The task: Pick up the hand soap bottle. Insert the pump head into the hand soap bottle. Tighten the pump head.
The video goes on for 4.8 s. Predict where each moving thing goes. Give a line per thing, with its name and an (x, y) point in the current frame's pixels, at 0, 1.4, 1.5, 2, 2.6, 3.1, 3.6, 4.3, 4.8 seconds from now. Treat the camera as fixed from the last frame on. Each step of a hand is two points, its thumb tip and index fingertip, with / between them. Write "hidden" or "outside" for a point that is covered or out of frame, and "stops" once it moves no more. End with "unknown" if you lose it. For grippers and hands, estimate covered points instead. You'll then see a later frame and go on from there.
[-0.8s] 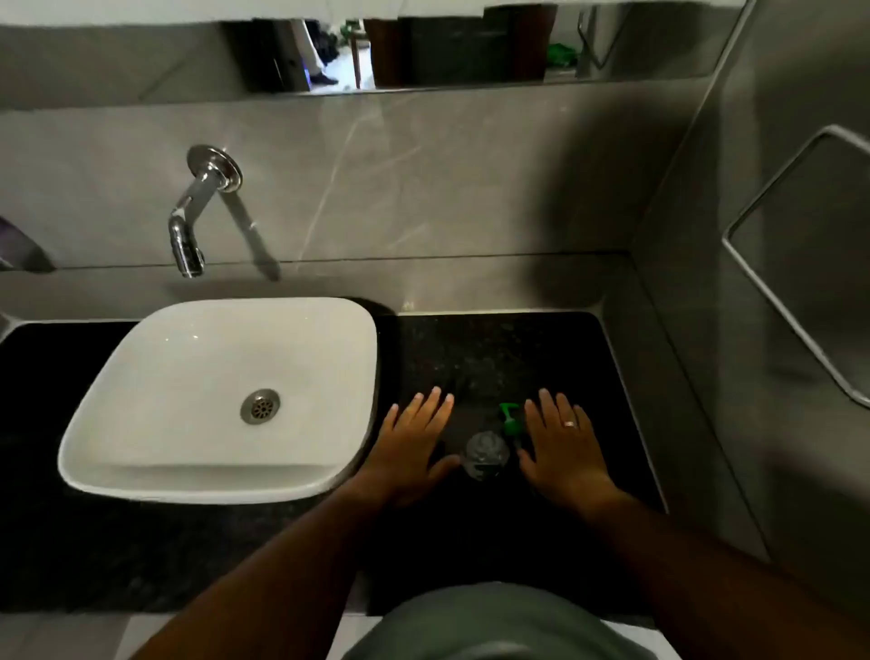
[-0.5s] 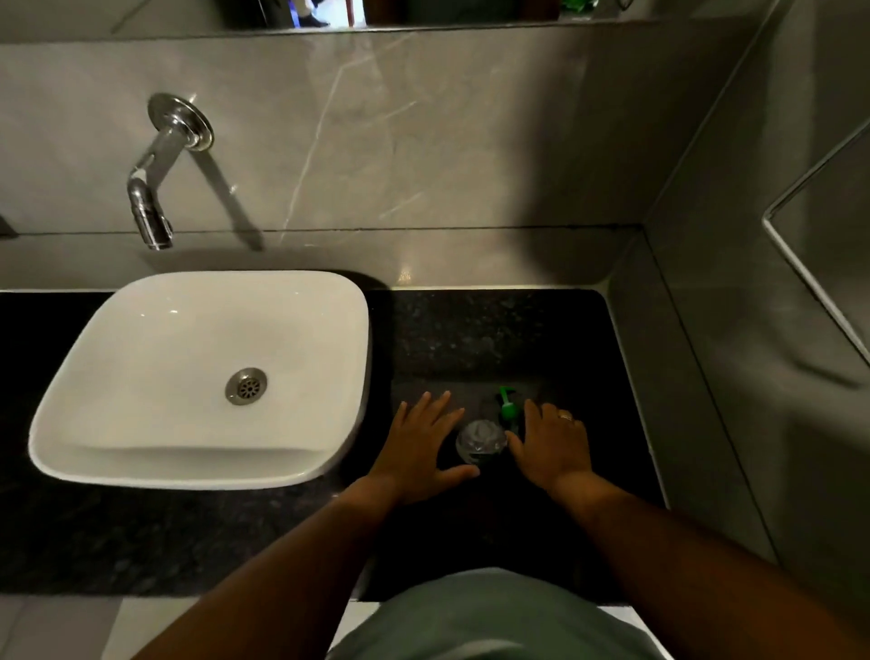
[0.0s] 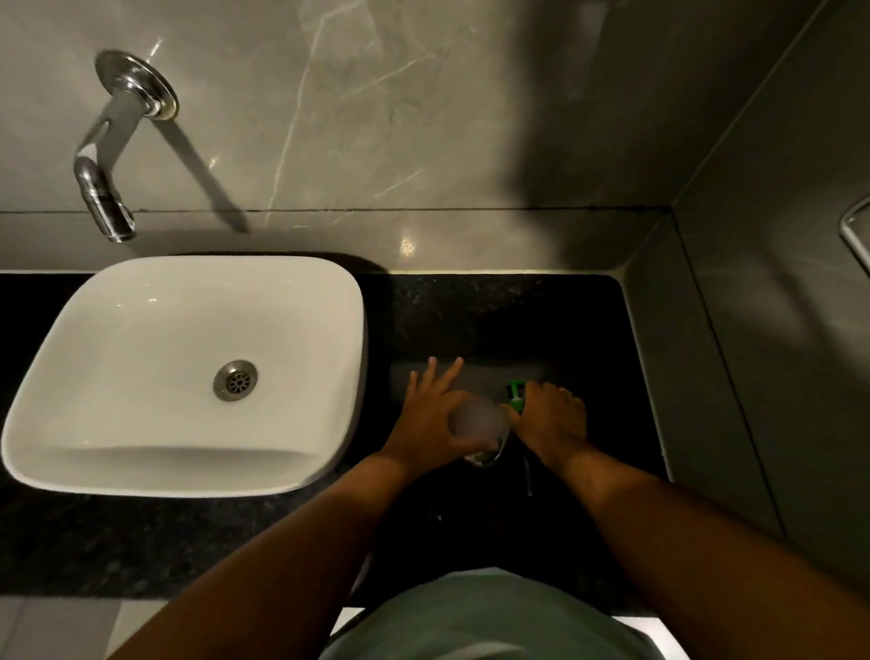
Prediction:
green pump head with tube: (517, 400) (511, 350) (511, 354) (530, 324) (495, 388) (495, 398) (492, 403) (494, 407) (486, 402)
right hand: (502, 404)/(528, 399) (500, 354)/(513, 339) (499, 361)/(512, 344) (521, 327)/(530, 315) (488, 403)/(497, 377) (487, 413)/(497, 388) (472, 419)/(495, 404) (465, 418)/(494, 400) (479, 418)/(496, 366)

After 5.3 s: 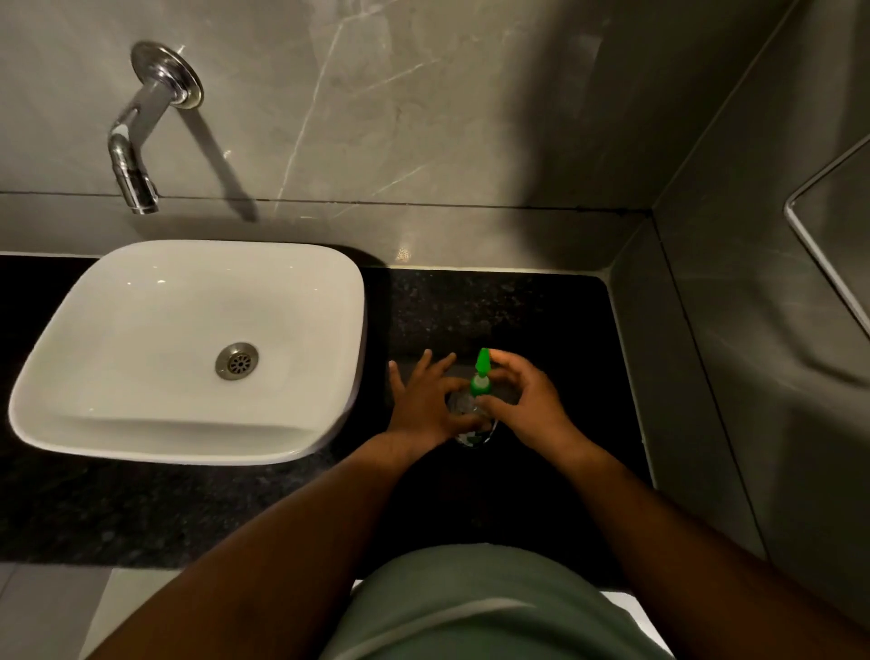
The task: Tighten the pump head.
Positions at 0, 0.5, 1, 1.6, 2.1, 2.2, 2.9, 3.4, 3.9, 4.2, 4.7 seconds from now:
green pump head with tube: (481, 378) (481, 379) (483, 381) (482, 381) (480, 381) (479, 379) (473, 377) (477, 397) (479, 391) (477, 393) (478, 400)
left hand: (490, 419)/(474, 385) (489, 418)/(475, 379) (492, 420)/(476, 380) (490, 420)/(475, 384) (489, 419)/(474, 370) (488, 416)/(473, 375) (471, 405)/(462, 380) (476, 418)/(467, 386) (480, 422)/(469, 386) (479, 423)/(470, 386) (479, 433)/(461, 373)
right hand: (477, 402)/(487, 354) (478, 402)/(499, 345) (479, 397)/(495, 343) (475, 394)/(482, 361) (468, 397)/(463, 378) (466, 395)/(465, 377) (456, 386)/(471, 367) (469, 414)/(476, 385) (462, 397)/(478, 392) (463, 399)/(479, 400) (478, 379)/(484, 377)

